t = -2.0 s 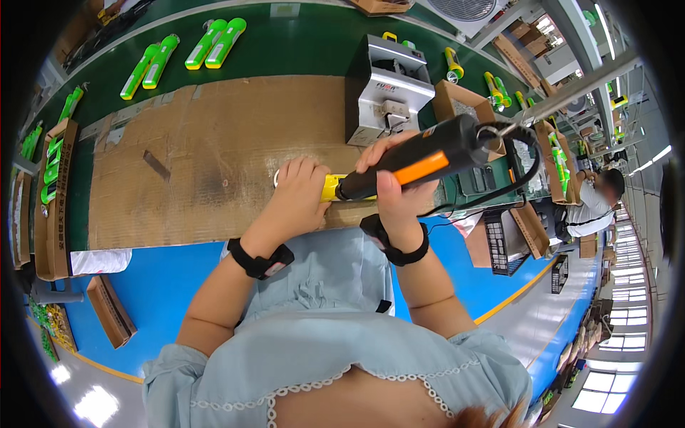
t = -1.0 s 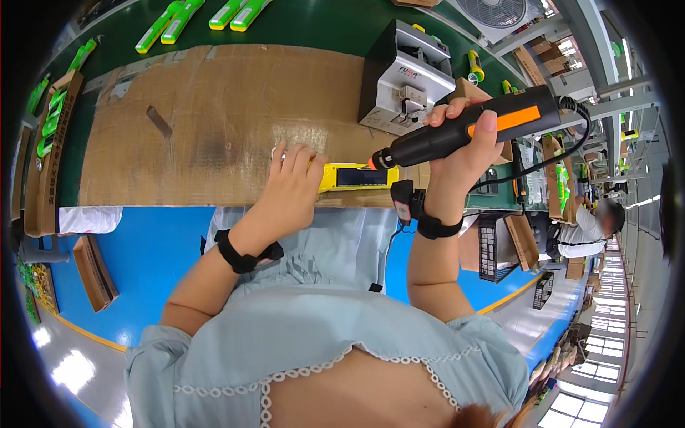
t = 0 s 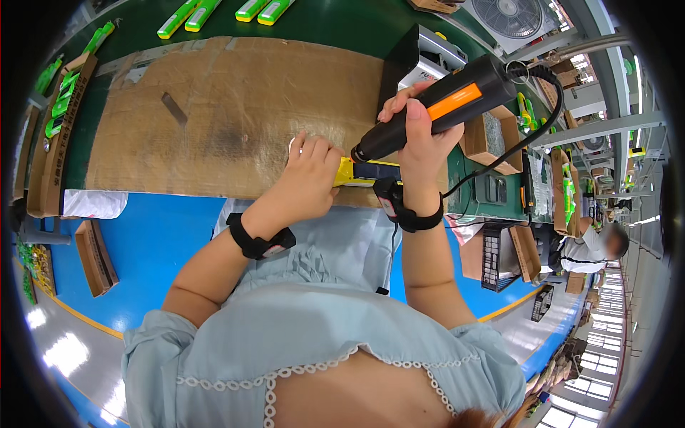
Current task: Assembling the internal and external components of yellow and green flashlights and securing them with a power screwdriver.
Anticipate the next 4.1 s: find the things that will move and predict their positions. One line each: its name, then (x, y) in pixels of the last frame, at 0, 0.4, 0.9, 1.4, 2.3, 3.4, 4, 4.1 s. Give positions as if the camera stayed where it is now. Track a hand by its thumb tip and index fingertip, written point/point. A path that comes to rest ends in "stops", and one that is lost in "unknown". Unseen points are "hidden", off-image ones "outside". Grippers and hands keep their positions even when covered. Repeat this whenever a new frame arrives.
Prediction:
black and orange power screwdriver: (437, 109) (433, 102) (498, 166) (491, 92) (487, 143) (462, 130) (446, 144) (446, 145)
yellow and green flashlight: (349, 171) (347, 167) (324, 193) (361, 11) (375, 17) stops
yellow and green flashlight: (253, 7) (253, 7) (253, 7) (253, 7) (286, 79) (292, 97) stops
yellow and green flashlight: (276, 10) (276, 10) (276, 10) (276, 10) (255, 73) (259, 94) stops
yellow and green flashlight: (178, 17) (178, 17) (178, 17) (178, 17) (178, 17) (198, 12) (145, 41) (143, 45)
left hand: (330, 189)/(341, 154) (329, 182)/(339, 148) (294, 212)/(304, 178) (358, 26)/(329, 4) (243, 66)/(286, 78) (190, 25)/(180, 26) (123, 48)/(153, 39) (121, 52)/(152, 42)
right hand: (398, 102)/(417, 87) (399, 99)/(418, 82) (491, 196)/(487, 140) (448, 85)/(479, 71) (460, 131)/(478, 120) (452, 128)/(462, 116) (433, 140)/(450, 118) (433, 142)/(449, 121)

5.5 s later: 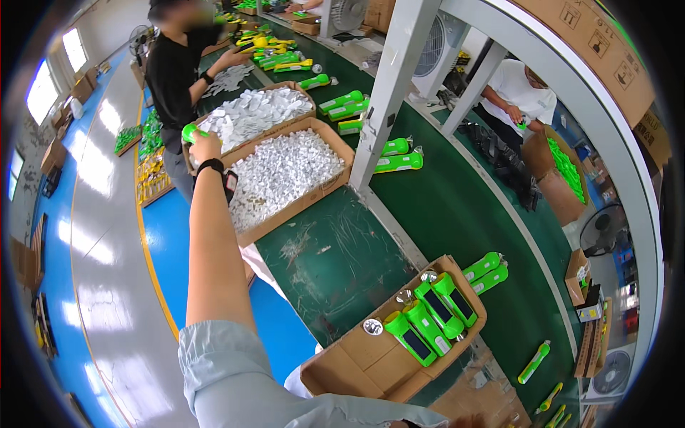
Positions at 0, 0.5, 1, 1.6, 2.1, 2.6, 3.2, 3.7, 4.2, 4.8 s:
yellow and green flashlight: (194, 134) (239, 150) hidden hidden hidden hidden hidden hidden hidden hidden
left hand: (211, 132)/(198, 134) (240, 157)/(234, 143) outside outside outside stops

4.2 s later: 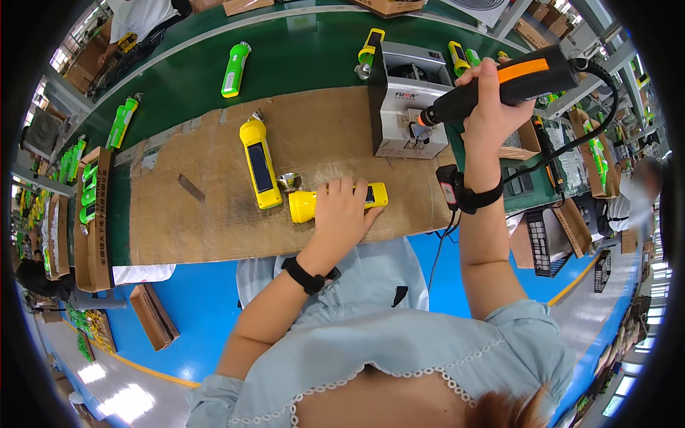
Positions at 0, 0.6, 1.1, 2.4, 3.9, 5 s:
black and orange power screwdriver: (498, 87) (473, 87) (483, 96) (475, 124) (446, 162) (455, 118)
yellow and green flashlight: (338, 200) (338, 200) (340, 201) (339, 199) (340, 197) (360, 201)
left hand: (378, 209)/(362, 185) (378, 209)/(363, 185) (379, 209)/(364, 184) (380, 208)/(365, 184) (380, 208)/(364, 185) (357, 219)/(345, 191)
right hand: (479, 59)/(500, 62) (449, 73)/(465, 69) (464, 64)/(491, 62) (475, 96)/(478, 84) (418, 159)/(436, 135) (434, 94)/(439, 81)

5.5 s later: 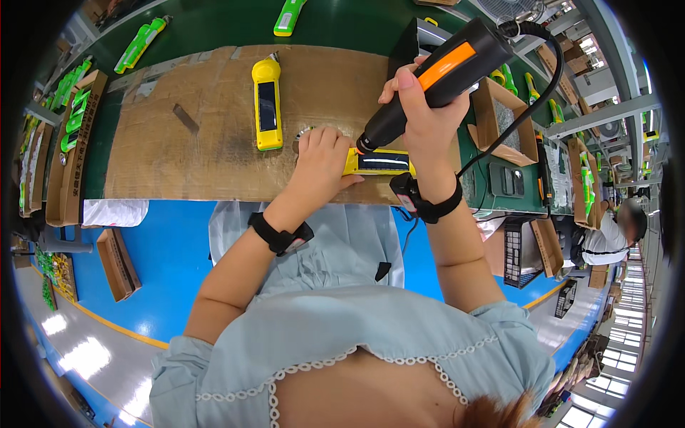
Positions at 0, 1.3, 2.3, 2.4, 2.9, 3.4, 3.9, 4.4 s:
black and orange power screwdriver: (437, 85) (430, 85) (514, 85) (516, 88) (508, 77) (476, 125) (444, 119) (428, 102)
yellow and green flashlight: hidden (361, 164) (371, 157) (376, 159) (374, 158) (365, 158) (357, 162) (356, 159)
right hand: (399, 74)/(415, 61) (397, 71)/(418, 62) (498, 59)/(515, 69) (499, 61)/(516, 72) (495, 52)/(509, 61) (467, 107)/(477, 91) (408, 109)/(431, 93) (384, 103)/(410, 86)

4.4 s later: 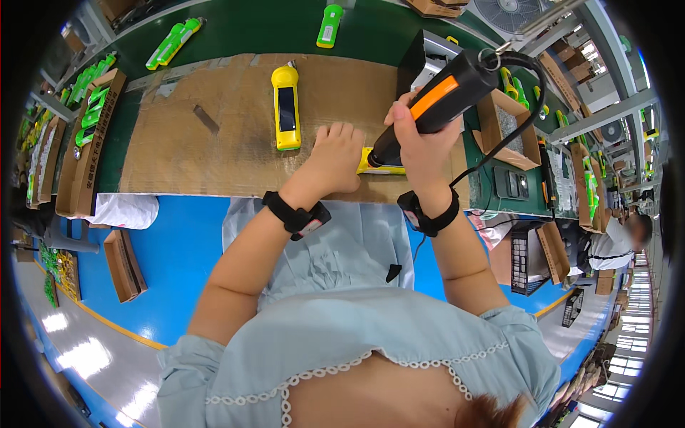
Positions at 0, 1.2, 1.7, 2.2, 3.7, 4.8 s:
black and orange power screwdriver: (435, 107) (525, 104) (518, 120) (483, 94) (502, 106) (509, 109)
yellow and green flashlight: (369, 162) (408, 38) stops
yellow and green flashlight: (330, 26) (364, 69) (370, 165) (355, 176) (352, 185) (374, 160)
left hand: (348, 170)/(355, 147) (342, 65)/(347, 66) (339, 190)/(357, 164) (332, 197)/(353, 184) (351, 214)/(370, 214) (379, 203)/(401, 212)
right hand: (396, 108)/(419, 93) (506, 86)/(520, 85) (501, 104)/(511, 96) (489, 55)/(506, 59) (513, 77)/(515, 83) (513, 81)/(521, 86)

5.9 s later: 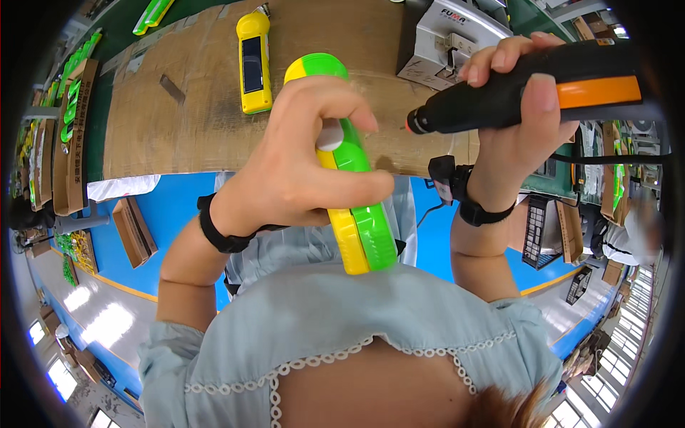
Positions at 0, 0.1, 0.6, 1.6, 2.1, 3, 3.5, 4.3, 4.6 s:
black and orange power screwdriver: (530, 94) (547, 84) (564, 63) (529, 147) (525, 143) (539, 154) (538, 64) (513, 92) (504, 78)
yellow and green flashlight: (342, 163) (339, 149) (351, 135) (353, 136) (354, 137) (354, 155) (353, 155) (352, 145) (356, 139)
left hand: (359, 190)/(381, 187) (352, 182)/(378, 177) (372, 164)/(379, 125) unknown
right hand: (555, 96)/(538, 34) (566, 64)/(569, 42) (556, 22)/(579, 36) (542, 153)/(551, 107) (523, 138)/(542, 103) (606, 233)/(613, 127) (602, 52)/(578, 29) (566, 109)/(533, 52) (491, 75)/(507, 52)

